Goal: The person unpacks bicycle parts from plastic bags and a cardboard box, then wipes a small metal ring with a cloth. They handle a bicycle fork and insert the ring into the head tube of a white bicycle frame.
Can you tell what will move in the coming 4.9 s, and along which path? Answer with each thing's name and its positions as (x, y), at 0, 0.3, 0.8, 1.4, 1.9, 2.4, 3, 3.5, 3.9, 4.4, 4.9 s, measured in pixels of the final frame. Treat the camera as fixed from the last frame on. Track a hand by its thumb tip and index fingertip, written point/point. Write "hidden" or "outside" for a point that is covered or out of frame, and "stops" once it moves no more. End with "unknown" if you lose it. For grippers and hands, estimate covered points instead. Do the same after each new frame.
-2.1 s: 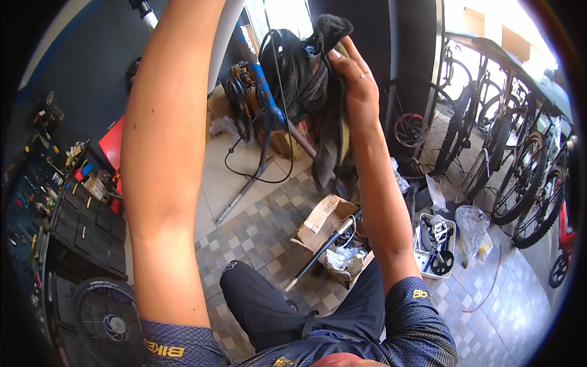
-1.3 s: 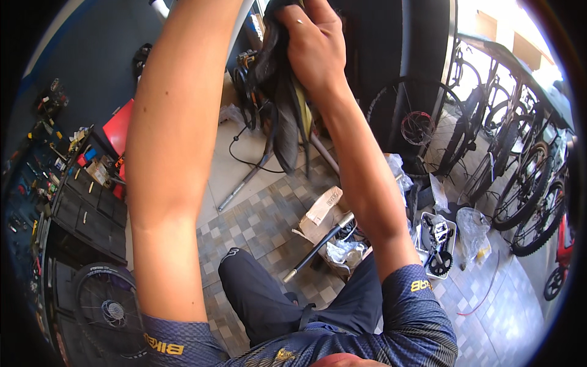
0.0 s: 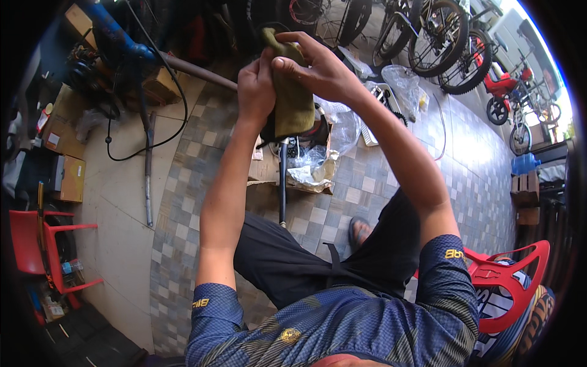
olive green cloth: (290, 92) (332, 91) (386, 111) (367, 159) stops
crumpled white wrapping paper: (312, 174) (312, 174) (314, 150) (303, 107) (257, 106) (309, 80) stops
large clear plastic bag: hidden (308, 148) (308, 148) (308, 148) (325, 133) (321, 126) (305, 133) (298, 115) (302, 118) (293, 115) (283, 113)
left hand: (268, 51)/(283, 67) (283, 78)/(305, 88) (293, 145)/(295, 135) (289, 127)/(290, 120) (231, 115)/(225, 113) (276, 131)/(263, 113) (296, 124)/(296, 127) (299, 125)/(297, 127) (299, 127)/(297, 129) (306, 124)/(307, 127) (296, 111)/(298, 113)
right hand: (274, 69)/(281, 41) (329, 81)/(320, 71) (367, 99)/(377, 104) (340, 159)/(337, 137) (336, 132)/(323, 134) (337, 122)/(320, 126) (311, 137)/(304, 139) (317, 137)/(312, 120) (312, 138)/(314, 128) (308, 140)/(314, 137) (341, 140)/(332, 126)

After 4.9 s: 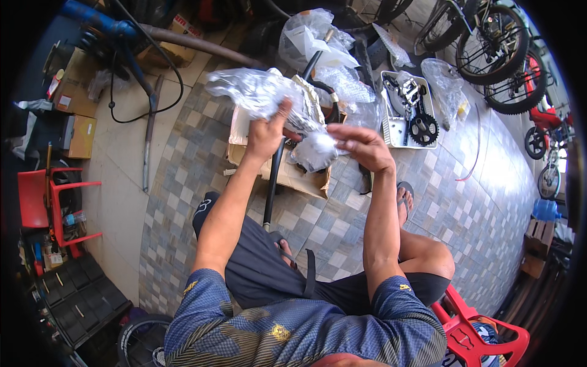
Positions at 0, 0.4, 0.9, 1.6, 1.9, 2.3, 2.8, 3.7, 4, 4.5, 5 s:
large clear plastic bag: (271, 101) (247, 99) (338, 98) (346, 92) (332, 128) (302, 149) (276, 149) (268, 147) (273, 144) (272, 148) (266, 142)
black handlebar with stem: (277, 156) (277, 156) (278, 147) (261, 92) (269, 88) stops
left hand: (287, 101)/(293, 101) (251, 96)/(280, 86) (293, 148)/(273, 123) (251, 118)/(240, 107) (277, 111)/(257, 81) (289, 149)/(286, 143) (271, 153)/(266, 127) (255, 117)/(264, 118) (259, 120)/(261, 130) (287, 161)/(279, 133) (253, 139)/(256, 126)
right hand: (345, 143)/(338, 122) (300, 152)/(305, 118) (416, 105)/(408, 98) (408, 98)/(391, 94) (351, 141)/(354, 125) (335, 157)/(323, 128) (290, 139)/(289, 127) (291, 140)/(294, 135) (291, 141)/(297, 123) (290, 132)/(291, 121) (288, 127)/(295, 114)

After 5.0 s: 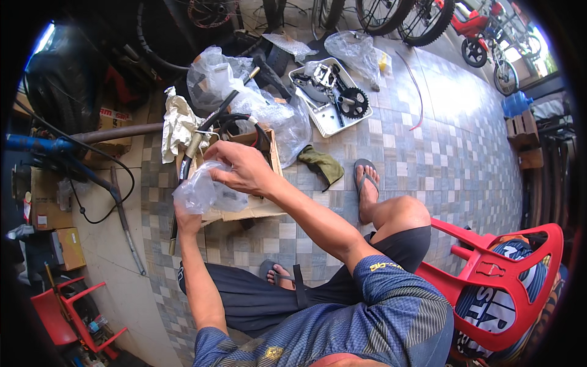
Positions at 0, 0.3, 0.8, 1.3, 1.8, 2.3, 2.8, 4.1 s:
large clear plastic bag: (209, 190) (209, 175) (232, 153) (234, 182) (239, 170) (232, 169) (221, 127) (262, 73)
left hand: (199, 193)/(196, 181) (197, 186)/(198, 181) (201, 173)/(195, 171) (230, 195)/(219, 177) (220, 182)/(216, 173) (195, 171)/(195, 165) (206, 182)/(176, 150) (191, 180)/(197, 173)
right hand: (211, 172)/(213, 158) (212, 175)/(217, 171) (248, 147)/(254, 108) (224, 163)/(220, 158) (228, 152)/(230, 145) (236, 156)/(232, 136) (218, 108)/(205, 89) (259, 172)/(256, 164)

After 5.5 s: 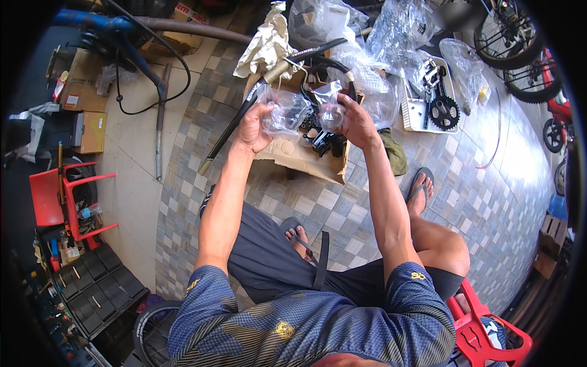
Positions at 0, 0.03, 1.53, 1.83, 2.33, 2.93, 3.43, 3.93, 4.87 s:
small clear bag with metal rings: (284, 112) (285, 112) (281, 128) stops
plastic-wrapped packet with brown tape: (326, 130) (326, 130) (326, 130) (326, 130) (326, 130) (328, 130) (337, 135) (317, 128) (321, 118)
left hand: (270, 106)/(277, 96) (268, 105)/(276, 96) (312, 139)/(314, 136) (302, 148)/(295, 143) (323, 132)/(304, 133) (317, 129)/(312, 127) (318, 143)/(314, 136) (299, 127)/(299, 123) (318, 147)/(323, 126)
right hand: (345, 97)/(331, 95) (345, 97)/(330, 95) (342, 141)/(344, 140) (339, 138)/(339, 138) (336, 138)/(336, 135) (337, 139)/(331, 135) (317, 127)/(328, 140) (321, 140)/(315, 128) (318, 119)/(309, 108)

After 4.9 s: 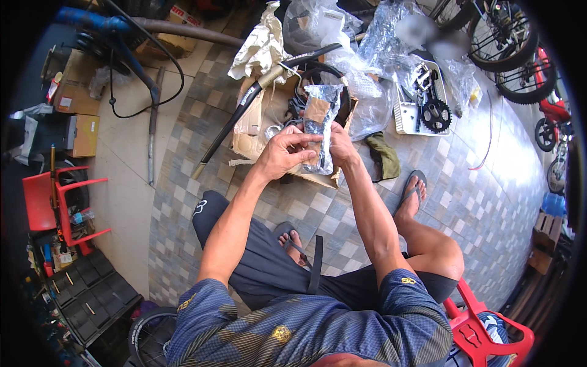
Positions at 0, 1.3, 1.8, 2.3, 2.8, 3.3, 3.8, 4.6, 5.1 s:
large clear plastic bag: (393, 37) (431, 22) (477, 95) (472, 135) (512, 72) (453, 90) (467, 135) (441, 25) (215, 6)
plastic-wrapped packet with brown tape: (318, 127) (303, 152) (295, 146) stops
large clear plastic bag: (458, 81) (458, 81) (458, 81) (455, 73) (488, 34) (247, 86) (190, 168) (173, 141) (187, 210)
white and yellow packet: (474, 96) (474, 96) (474, 96) (474, 96) (474, 96) (474, 96) (466, 93) outside outside
left hand: (313, 155)/(318, 133) (292, 125)/(271, 116) (373, 90)/(366, 78) (343, 84)/(337, 81) (439, 85)/(417, 78) (264, 98)/(257, 97) (208, 177)/(204, 173) (216, 172)/(198, 161) (244, 240)/(232, 229)
right hand: (312, 127)/(303, 116) (454, 8)/(455, 12) (494, 85)/(493, 72) (450, 114)/(452, 101) (479, 76)/(478, 64) (470, 76)/(474, 92) (462, 104)/(466, 91) outside outside

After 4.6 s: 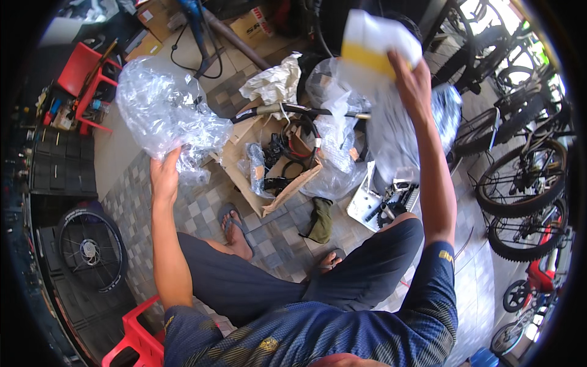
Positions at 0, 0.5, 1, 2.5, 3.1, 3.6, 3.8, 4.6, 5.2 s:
large clear plastic bag: (411, 133) (264, 34) (299, 51) stops
large clear plastic bag: (170, 115) (152, 155) (185, 139) (220, 108) (221, 110) (279, 116) (279, 109) (277, 113) (240, 141)
white and yellow packet: (376, 53) (288, 23) (282, 69) stops
left hand: (176, 146)/(174, 134) (165, 191)/(165, 181) (161, 153)/(185, 141) (160, 105)/(193, 96) (166, 103)/(198, 96) (271, 138)/(266, 121) (270, 138)/(254, 114) (243, 137)/(249, 108) (240, 175)/(233, 168)
right hand: (392, 52)/(389, 47) (300, 41)/(293, 26) (271, 96)/(284, 69) (319, 128)/(298, 130) (302, 159)/(300, 126) (301, 154)/(293, 137) (288, 161)/(289, 141) (291, 147)/(294, 135) (379, 185)/(380, 179)

